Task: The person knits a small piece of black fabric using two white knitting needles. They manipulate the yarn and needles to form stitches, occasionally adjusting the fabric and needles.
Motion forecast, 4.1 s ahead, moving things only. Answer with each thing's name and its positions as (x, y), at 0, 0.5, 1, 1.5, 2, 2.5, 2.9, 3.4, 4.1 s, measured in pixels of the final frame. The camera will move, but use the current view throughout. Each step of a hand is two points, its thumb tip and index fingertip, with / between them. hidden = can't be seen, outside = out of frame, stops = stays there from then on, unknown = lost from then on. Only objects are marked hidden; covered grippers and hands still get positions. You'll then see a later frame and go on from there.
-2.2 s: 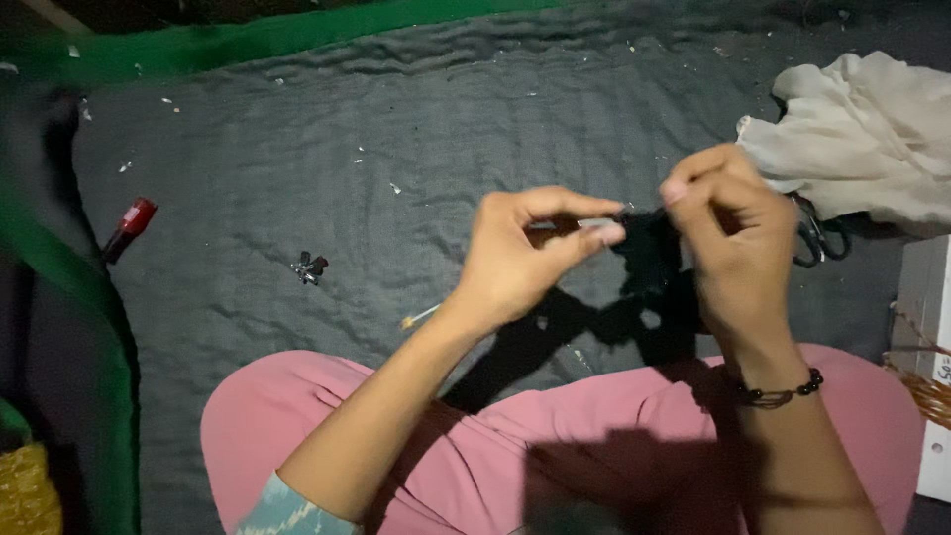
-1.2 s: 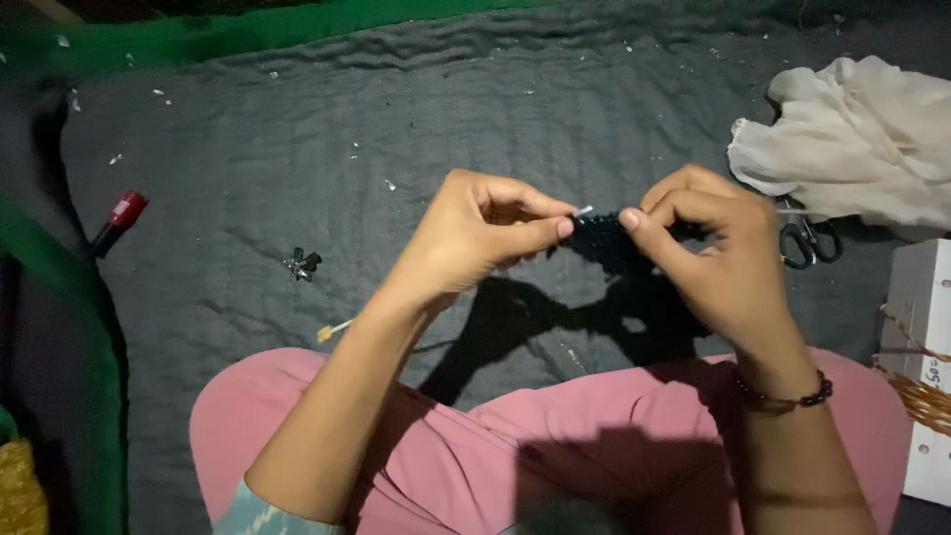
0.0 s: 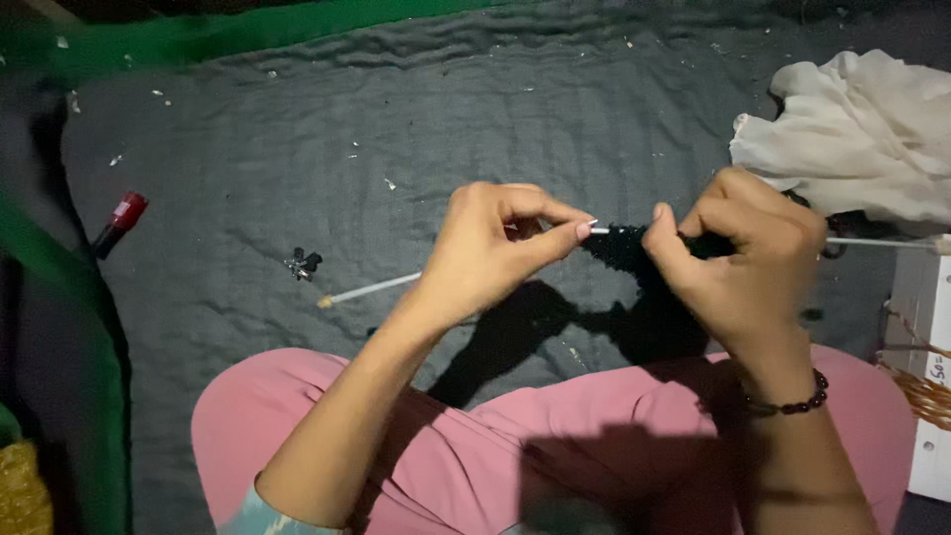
white knitting needle: (458, 265) (497, 266) (478, 277) (506, 277) (462, 285) (465, 252) (502, 266) (475, 270) (479, 281)
white knitting needle: (765, 238) (690, 253) (601, 146) (637, 237) (729, 223) (660, 259) (653, 237) (761, 243) (583, 171)
black knitted fabric: (632, 250) (641, 275) (605, 190) (635, 258) (613, 239) (610, 252) (630, 251) (627, 252) (602, 202)
left hand: (580, 230)/(584, 218) (608, 263)/(626, 239) (595, 237)/(598, 212) (603, 254)/(614, 228) (569, 222)/(567, 214) (598, 217)/(571, 224) (590, 219)/(584, 236) (587, 233)/(591, 230) (591, 250)/(597, 213)
right hand: (664, 210)/(695, 243) (641, 210)/(664, 252) (609, 265)/(621, 267) (655, 216)/(646, 250) (635, 216)/(649, 227) (626, 215)/(635, 254) (646, 216)/(662, 260) (659, 216)/(680, 247) (588, 268)/(604, 266)

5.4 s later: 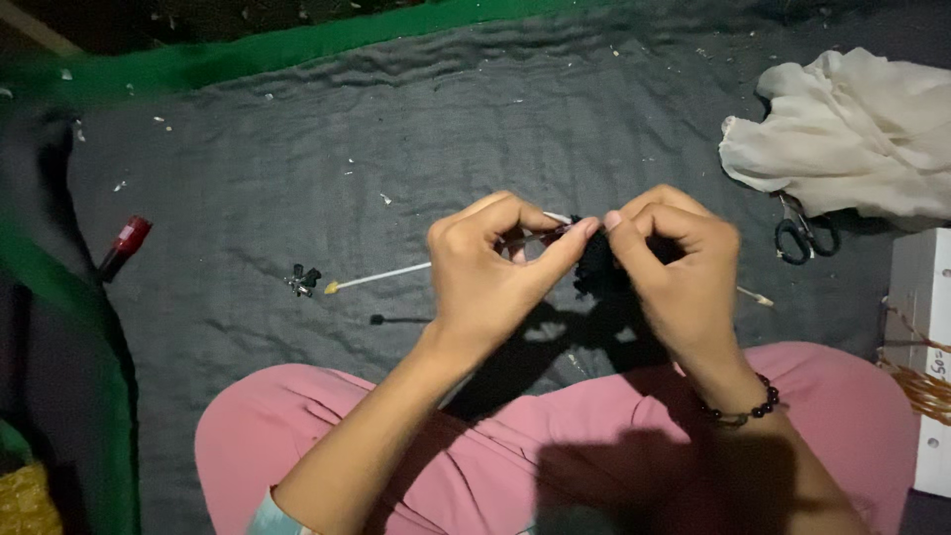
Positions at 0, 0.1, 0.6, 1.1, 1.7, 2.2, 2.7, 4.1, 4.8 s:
white knitting needle: (449, 260) (447, 258) (488, 273) (495, 262) (482, 264) (476, 272) (442, 250) (478, 287) (476, 284)
white knitting needle: (657, 257) (656, 254) (684, 244) (736, 242) (749, 248) (747, 258) (724, 246) (572, 164) (690, 217)
black knitted fabric: (597, 259) (598, 257) (617, 253) (623, 248) (625, 251) (620, 246) (626, 252) (586, 198) (606, 251)
left hand: (583, 225)/(556, 225) (577, 228)/(563, 225) (561, 222)/(577, 221) (566, 229)/(582, 206) (574, 237)/(579, 214) (571, 236)/(605, 197) (560, 244)/(594, 200) (575, 241)/(582, 216) (568, 244)/(579, 230)
right hand: (612, 218)/(623, 248) (617, 218)/(630, 253) (645, 218)/(664, 248) (658, 210)/(682, 248) (668, 216)/(691, 246) (662, 211)/(683, 253) (664, 210)/(678, 250) (572, 277)/(596, 276) (633, 228)/(651, 247)

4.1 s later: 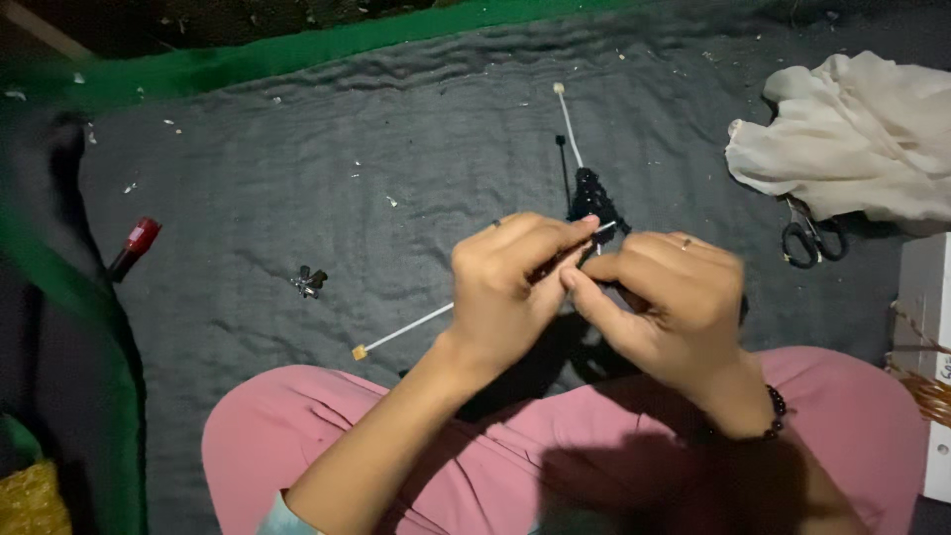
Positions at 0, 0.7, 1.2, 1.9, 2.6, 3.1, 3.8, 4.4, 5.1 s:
white knitting needle: (483, 290) (481, 287) (492, 267) (514, 274) (482, 287) (507, 296) (495, 288) hidden hidden
white knitting needle: (580, 166) (697, 221) (689, 254) (698, 249) (770, 253) (635, 255) (617, 247) (721, 243) (696, 257)
black knitted fabric: (593, 201) (612, 254) (627, 248) (635, 254) (619, 258) (655, 271) (617, 257) (609, 233) (619, 245)
left hand: (581, 244)/(589, 218) (575, 246)/(586, 233) (599, 235)/(592, 224) (575, 224)/(605, 214) (574, 242)/(585, 231) (611, 275)/(617, 249) (590, 272)/(599, 245) (571, 221)/(568, 206) (576, 204)/(573, 235)
right hand: (578, 280)/(602, 279) (640, 231)/(658, 251) (647, 207)/(665, 242) (671, 211)/(687, 257) (665, 221)/(721, 272) (691, 209)/(704, 265) (643, 247)/(654, 271) (642, 216)/(662, 233) (631, 214)/(651, 241)

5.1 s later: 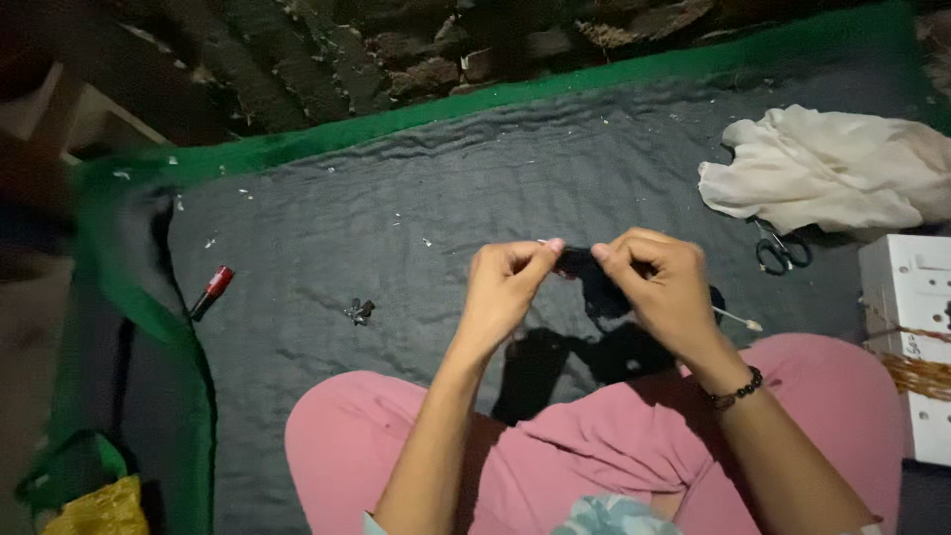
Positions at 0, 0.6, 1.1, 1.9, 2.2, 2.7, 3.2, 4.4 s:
white knitting needle: hidden hidden hidden (552, 353) (550, 360) (548, 370) (668, 254) (608, 291)
white knitting needle: (651, 284) (510, 175) (621, 225) (638, 336) (581, 361) (528, 328) (447, 230) (465, 274)
black knitted fabric: (591, 276) (488, 197) (585, 247) (603, 251) (576, 275) (549, 281) (496, 193) (513, 245)
left hand: (556, 246)/(556, 271) (430, 192)/(435, 188) (537, 240)/(550, 232) (568, 221)/(583, 252) (563, 226)/(564, 242) (538, 226)/(557, 215) (500, 195)/(504, 160) (528, 237)/(526, 229)
right hand: (599, 252)/(616, 273) (853, 170)/(862, 233) (608, 235)/(610, 261) (640, 315)/(636, 287) (595, 358)/(583, 327) (552, 337)/(532, 316) (639, 250)/(622, 217) (584, 278)/(569, 262)

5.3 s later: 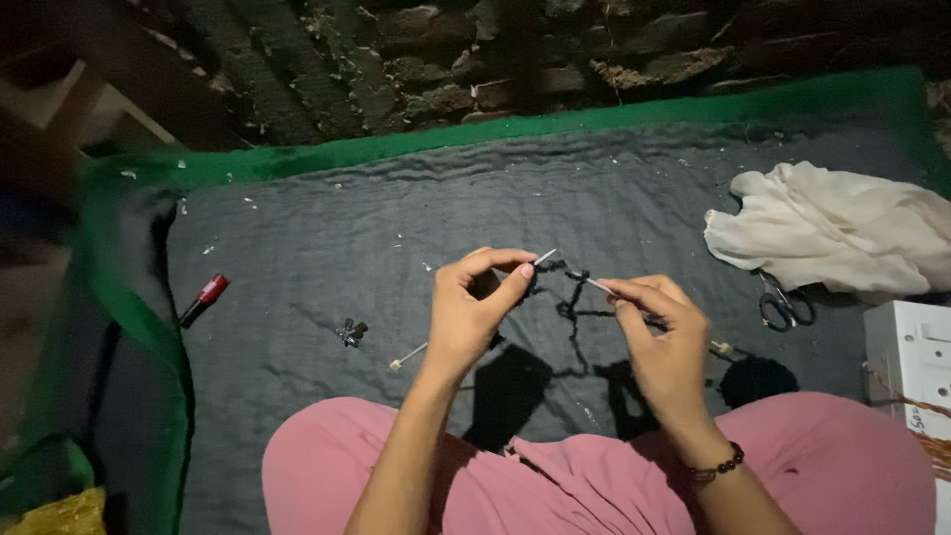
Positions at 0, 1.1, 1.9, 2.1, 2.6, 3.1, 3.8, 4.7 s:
white knitting needle: (648, 312) (637, 278) (520, 221) (559, 258) (685, 297) (641, 340) (691, 327) (710, 322)
white knitting needle: (473, 309) (476, 305) (483, 320) (499, 323) (497, 345) (483, 333) (497, 354) (493, 350)
black knitted fabric: (513, 279) (539, 298) (542, 302) (534, 307) (550, 321) (543, 322) (561, 321) (563, 331)
left hand: (529, 272)/(532, 261) (556, 300)/(558, 278) (562, 296)/(555, 283) (559, 299)/(559, 280) (560, 322)/(564, 308) (589, 315)/(552, 318) (561, 314)/(572, 303) (581, 337)/(588, 313)
right hand: (622, 300)/(605, 279) (621, 297)/(602, 277) (580, 317)/(581, 315) (580, 324)/(589, 326) (608, 319)/(624, 332) (601, 323)/(600, 337) (620, 319)/(632, 331) (614, 326)/(632, 342)

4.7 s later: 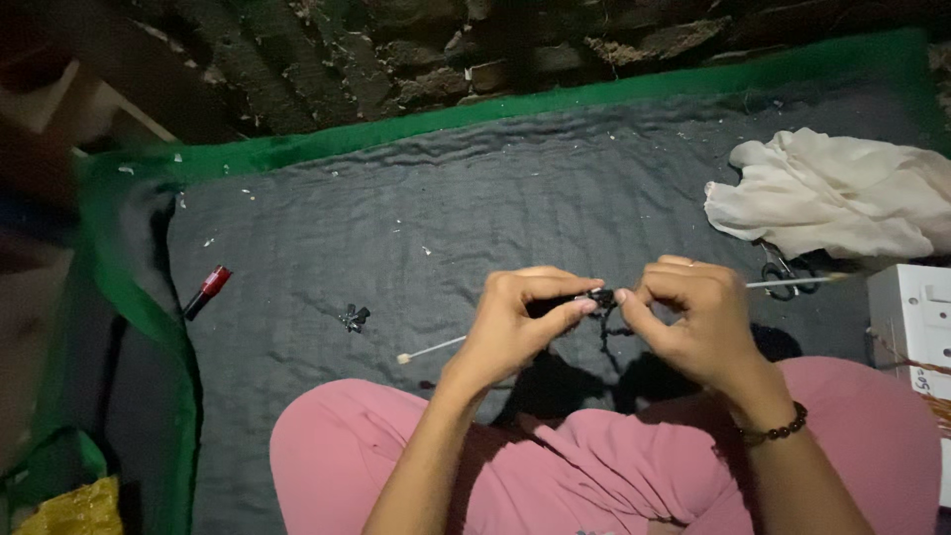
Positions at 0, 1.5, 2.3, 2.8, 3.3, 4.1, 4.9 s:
white knitting needle: (719, 287) (659, 308) (746, 280) (656, 276) (634, 297) (666, 298) (587, 325)
black knitted fabric: (572, 303) (577, 288) (581, 292) (582, 290) (575, 285) (570, 279) (539, 274)
left hand: (590, 307)/(596, 284) (592, 279)/(585, 269) (582, 289)/(584, 276) (596, 294)/(594, 274) (584, 281)/(587, 264) (585, 272)/(576, 265) (561, 256)/(554, 249)
right hand: (622, 296)/(641, 312) (618, 275)/(617, 301) (635, 270)/(666, 300) (644, 254)/(637, 276) (618, 270)/(629, 287) (615, 263)/(619, 285) (609, 325)/(634, 303)

